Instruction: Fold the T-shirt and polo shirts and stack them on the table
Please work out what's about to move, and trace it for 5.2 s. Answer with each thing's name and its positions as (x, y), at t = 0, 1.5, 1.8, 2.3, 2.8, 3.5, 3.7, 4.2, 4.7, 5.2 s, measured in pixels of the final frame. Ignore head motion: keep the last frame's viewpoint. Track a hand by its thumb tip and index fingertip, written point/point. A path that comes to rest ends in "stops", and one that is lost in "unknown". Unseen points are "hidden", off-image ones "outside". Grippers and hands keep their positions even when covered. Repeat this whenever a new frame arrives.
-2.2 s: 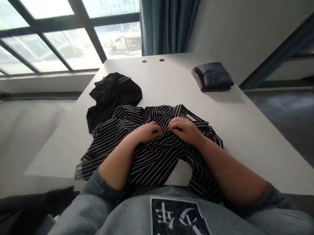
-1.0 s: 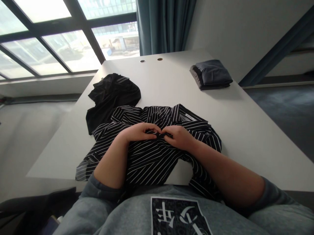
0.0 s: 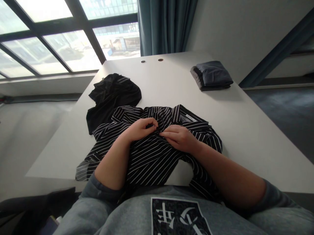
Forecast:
left hand: (156, 128)/(157, 129) (158, 130)/(160, 130) (159, 131)/(160, 131) (159, 130)/(160, 131) (154, 122)/(158, 122) (164, 129)/(166, 127) (167, 136)/(168, 133) (167, 134)/(168, 134) (169, 137)/(167, 136) (165, 133)/(163, 133)
right hand: (165, 137)/(158, 137) (161, 133)/(160, 136) (161, 134)/(160, 137) (161, 135)/(162, 139) (162, 143)/(159, 144) (176, 131)/(172, 129) (173, 133)/(169, 131) (171, 131)/(169, 131) (171, 132)/(170, 134) (170, 132)/(167, 132)

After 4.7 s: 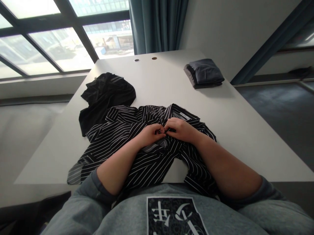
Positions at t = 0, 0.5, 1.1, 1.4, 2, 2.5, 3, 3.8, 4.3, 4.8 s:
black and white striped shirt: (146, 152) (146, 152) (146, 151) (146, 151) (146, 152) (146, 153) (147, 153) (148, 149) (147, 146) (138, 151)
left hand: (165, 135)/(163, 134) (161, 132)/(159, 132) (162, 129)/(160, 129) (161, 130)/(160, 130) (163, 127)/(158, 127) (160, 129)/(160, 131) (163, 135)/(164, 128) (138, 136)/(137, 129) (91, 162)/(85, 161) (56, 176)/(60, 178)
right hand: (167, 131)/(166, 133) (166, 131)/(163, 130) (165, 130)/(163, 132) (164, 130)/(165, 133) (165, 129)/(162, 130) (166, 128)/(166, 131) (177, 131)/(175, 131) (182, 122)/(180, 118) (188, 114)/(189, 108) (187, 85)/(187, 82)

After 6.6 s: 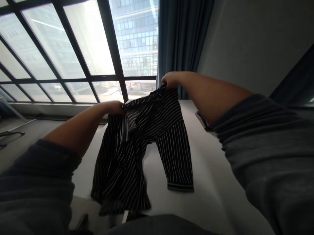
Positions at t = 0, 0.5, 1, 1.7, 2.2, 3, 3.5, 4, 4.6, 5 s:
black and white striped shirt: (140, 137) (130, 128) (127, 134) stops
navy blue-gray polo shirt: (215, 119) (215, 119) (213, 115) (199, 111) (198, 175) (187, 184) stops
right hand: (160, 86)/(163, 82) (180, 121)/(182, 116) (211, 116)/(209, 119) (212, 81)/(212, 83) (192, 135)/(192, 134) (177, 153)/(175, 153) (176, 152)/(173, 152) (174, 154)/(172, 155) (174, 155)/(172, 154) (178, 152)/(177, 153)

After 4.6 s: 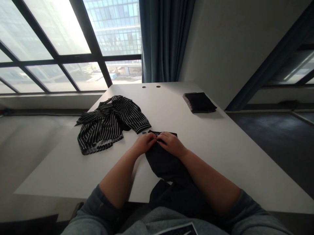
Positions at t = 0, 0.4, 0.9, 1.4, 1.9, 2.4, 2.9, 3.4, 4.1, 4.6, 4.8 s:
navy blue-gray polo shirt: (170, 168) (170, 168) (170, 168) (170, 167) (170, 168) (170, 168) (171, 168) (171, 169) (175, 170) (146, 132) (123, 100)
left hand: (155, 141)/(155, 141) (156, 141)/(158, 139) (159, 141)/(161, 141) (157, 140)/(156, 142) (157, 142)/(160, 139) (155, 141)/(159, 141) (160, 146)/(159, 146) (158, 143)/(156, 144) (168, 155)/(165, 136) (131, 103)/(134, 97) (108, 79)/(102, 73)
right hand: (159, 141)/(156, 141) (162, 138)/(161, 138) (162, 139)/(160, 140) (160, 141)/(159, 141) (163, 139)/(162, 139) (167, 141)/(164, 140) (163, 144)/(161, 140) (160, 143)/(160, 143) (168, 134)/(168, 136) (181, 127)/(179, 117) (185, 123)/(184, 120)

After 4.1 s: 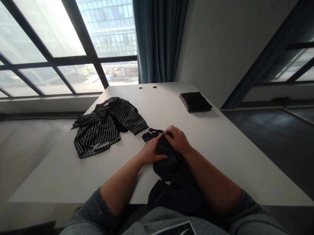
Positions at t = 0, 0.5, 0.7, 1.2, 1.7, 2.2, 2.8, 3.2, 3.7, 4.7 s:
navy blue-gray polo shirt: (172, 170) (142, 133) (119, 102) (120, 112) (117, 111) stops
black polo shirt: (196, 101) (196, 101) (196, 101) (196, 101) (193, 99) (186, 98) (162, 134) (159, 156) (160, 154) (156, 164)
left hand: (165, 155)/(162, 136) (127, 105)/(130, 98) (103, 81)/(97, 75) (120, 121)/(116, 118) (133, 141)/(135, 136) (139, 145)/(141, 144) (134, 160)/(136, 161) (145, 166)/(148, 157) (155, 159)/(153, 158) (149, 137)/(151, 132)
right hand: (165, 134)/(165, 136) (177, 127)/(175, 117) (182, 122)/(180, 119) (191, 109)/(194, 104) (197, 105)/(196, 103) (193, 85)/(191, 88) unknown

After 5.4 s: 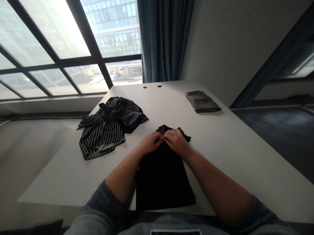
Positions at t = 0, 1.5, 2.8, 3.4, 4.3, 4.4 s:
left hand: (161, 141)/(162, 141) (159, 138)/(160, 137) (159, 139)/(163, 139) (159, 137)/(164, 138) (162, 136)/(162, 134) (161, 137)/(162, 135)

